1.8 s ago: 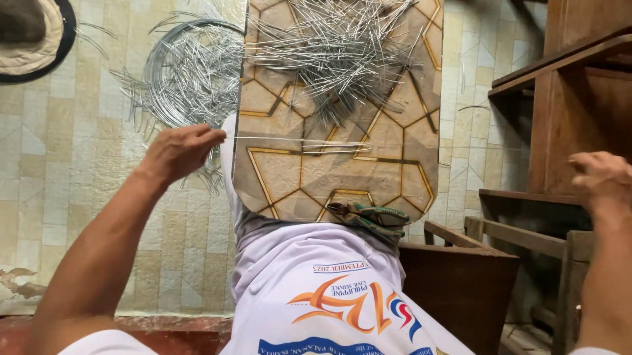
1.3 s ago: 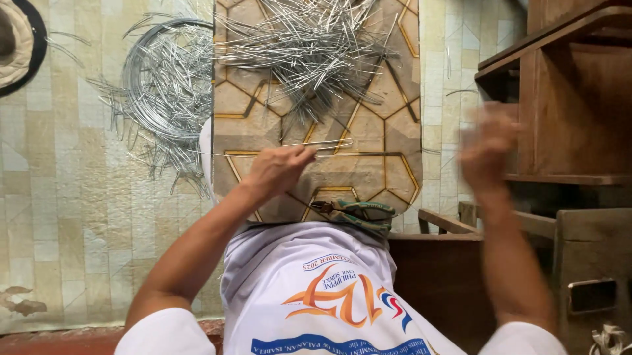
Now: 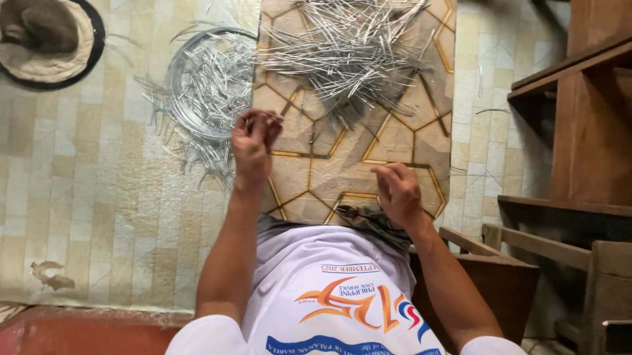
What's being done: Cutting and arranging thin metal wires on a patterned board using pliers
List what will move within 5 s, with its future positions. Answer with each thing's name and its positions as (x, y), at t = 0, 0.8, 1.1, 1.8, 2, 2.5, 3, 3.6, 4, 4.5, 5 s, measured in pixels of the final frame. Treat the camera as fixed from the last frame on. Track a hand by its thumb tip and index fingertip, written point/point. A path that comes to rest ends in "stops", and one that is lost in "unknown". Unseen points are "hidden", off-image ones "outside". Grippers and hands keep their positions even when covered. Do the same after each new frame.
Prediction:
long thin metal wire: (380, 164) (385, 167) (386, 168) (388, 167) (390, 166) (404, 165) (406, 164) (411, 165) (415, 164) (416, 163) (435, 166)
small bunch of short wires: (269, 117) (289, 147) (295, 149) (294, 145) (299, 144) (311, 151) (318, 155) (309, 152) (311, 156) (314, 160) hidden
left hand: (262, 114)/(261, 115) (286, 142)/(284, 137) (288, 143)/(285, 138) (286, 141)/(285, 137) (289, 142)/(288, 138) (290, 144)/(289, 140) (341, 162)/(340, 151) (333, 159)/(335, 156) (335, 160)/(337, 159) (339, 162)/(341, 161) (346, 172)/(357, 167)
right hand: (379, 176)/(371, 170) (381, 171)/(372, 166) (382, 170)/(375, 165) (377, 172)/(371, 166) (361, 169)/(363, 152) (348, 162)/(347, 158) (350, 163)/(350, 160) (356, 162)/(353, 159) (354, 162)/(350, 160) (354, 162)/(350, 162) (349, 164)/(346, 164)

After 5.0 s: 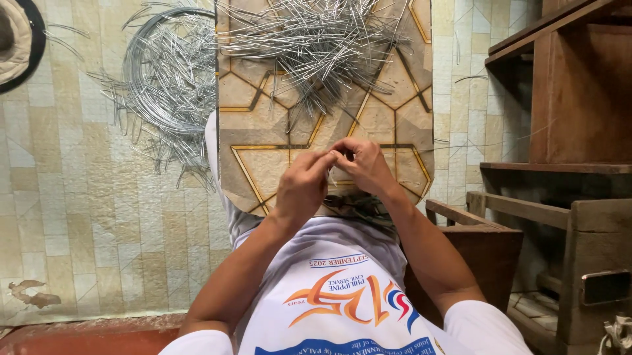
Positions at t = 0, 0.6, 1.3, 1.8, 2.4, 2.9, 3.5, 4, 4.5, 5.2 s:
long thin metal wire: (420, 149) (410, 145) (423, 151) (422, 144) (425, 133) (426, 129) (425, 128) (424, 123) (422, 118) (424, 114)
left hand: (327, 164)/(338, 157) (297, 159)/(302, 146) (330, 155)/(329, 154) (361, 185)/(354, 186) (350, 174)/(340, 174) (343, 172)/(331, 176) (342, 171)/(331, 177) (341, 170)/(332, 176) (343, 170)/(334, 176) (348, 171)/(340, 175)
right hand: (330, 153)/(327, 153) (329, 153)/(328, 153) (346, 170)/(363, 154) (346, 172)/(368, 163) (337, 163)/(357, 158) (334, 162)/(351, 158) (339, 160)/(349, 160) (340, 157)/(346, 159) (343, 155)/(347, 158) (347, 154)/(346, 158)

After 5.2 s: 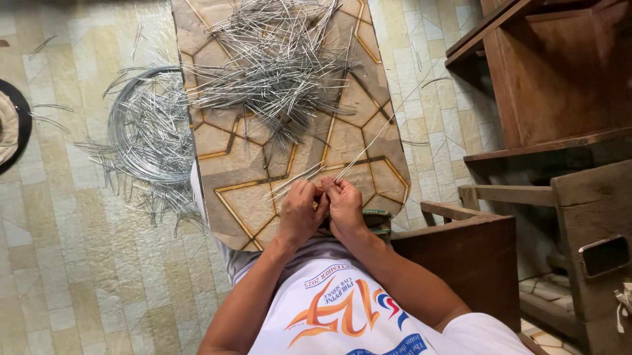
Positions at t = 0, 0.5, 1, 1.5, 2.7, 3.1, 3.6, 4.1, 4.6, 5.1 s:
long thin metal wire: (384, 128) (385, 128) (387, 132) (388, 132) (388, 116) (384, 95) (386, 104) (395, 101) (396, 118) (393, 103)
left hand: (325, 193)/(318, 198) (321, 202)/(314, 204) (307, 204)/(318, 193) (320, 200)/(320, 210) (324, 201)/(326, 218) (315, 191)/(315, 208) (317, 197)/(307, 204) (319, 200)/(309, 212) (317, 193)/(310, 201) (316, 199)/(314, 198)
right hand: (324, 176)/(324, 181) (331, 174)/(331, 177) (334, 173)/(332, 176) (364, 157)/(348, 165) (359, 152)/(349, 176) (328, 169)/(323, 167) (323, 174)/(323, 180) stops

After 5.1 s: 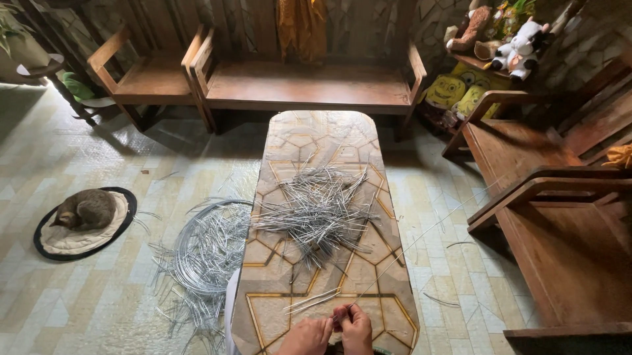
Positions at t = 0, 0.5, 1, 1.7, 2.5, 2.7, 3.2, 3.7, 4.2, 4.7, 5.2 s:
green-handled pliers: (335, 349) (335, 349) (335, 349) (335, 349) (354, 354) (351, 349) (345, 340) (345, 341) (348, 340) (350, 339) (353, 346)
long thin metal wire: (405, 250) (369, 244) (389, 281) (407, 271) (402, 287) (402, 290) (402, 292) (402, 292) (401, 287) (401, 284) (410, 271)
left hand: (330, 326)/(329, 326) (332, 330)/(332, 335) (325, 327)/(315, 333) (315, 313)/(312, 314) (314, 315)/(311, 315) (315, 315)/(313, 316) (316, 318)/(314, 319) (317, 319)/(314, 319) (314, 318)/(314, 318) (319, 316)/(313, 327) (323, 326)/(348, 309)
right hand: (339, 306)/(337, 311) (343, 306)/(342, 312) (339, 308)/(337, 310) (332, 323)/(339, 309) outside outside (343, 346)/(343, 345) (342, 350)/(345, 347) (347, 346)/(347, 338) outside/(349, 354) outside

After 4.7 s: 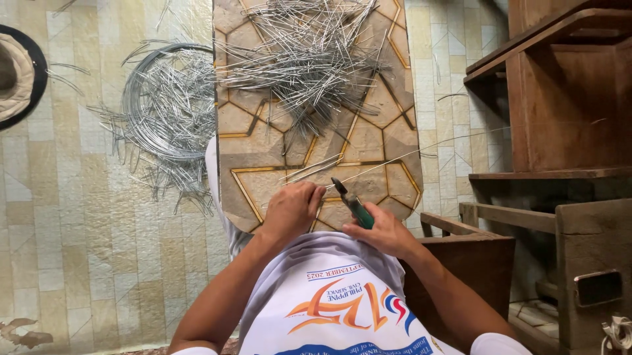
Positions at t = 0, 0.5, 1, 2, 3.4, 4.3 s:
green-handled pliers: (357, 209) (359, 213) (359, 210) (354, 195) (352, 198) (351, 202)
long thin metal wire: (420, 150) (435, 135) (420, 132) (412, 121) (411, 139) (416, 140)
left hand: (322, 189)/(315, 199) (328, 199)/(358, 182) (324, 198)/(356, 184) (325, 184)/(347, 168) (309, 196)/(330, 179) (319, 84)/(347, 64)
right hand: (342, 231)/(353, 220) (345, 237)/(356, 223) (350, 231)/(361, 228) (344, 214)/(356, 210) (351, 208)/(352, 186) (374, 155)/(367, 150)

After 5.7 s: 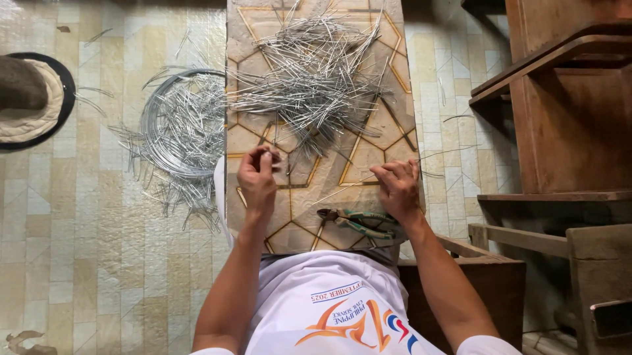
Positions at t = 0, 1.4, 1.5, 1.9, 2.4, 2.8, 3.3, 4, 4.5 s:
long thin metal wire: (407, 166) (390, 170) (391, 170) (393, 170) (393, 171) (392, 175) (392, 191) stops
small bunch of short wires: (275, 161) (310, 173) (311, 173) (312, 171) (307, 168) (299, 165) (301, 168) (296, 171) (293, 173)
left hand: (267, 156)/(268, 149) (306, 176)/(306, 172) (306, 176)/(306, 172) (304, 174)/(305, 172) (295, 171)/(297, 169) (288, 164)/(290, 160) (288, 162)/(290, 161) (288, 161)/(291, 159) (282, 163)/(283, 162)
right hand: (376, 175)/(371, 170) (379, 173)/(369, 167) (378, 174)/(368, 167) (373, 174)/(367, 165) (360, 173)/(365, 159) (348, 183)/(349, 151) (346, 184)/(347, 181) (345, 193)/(349, 199) (341, 183)/(338, 179)

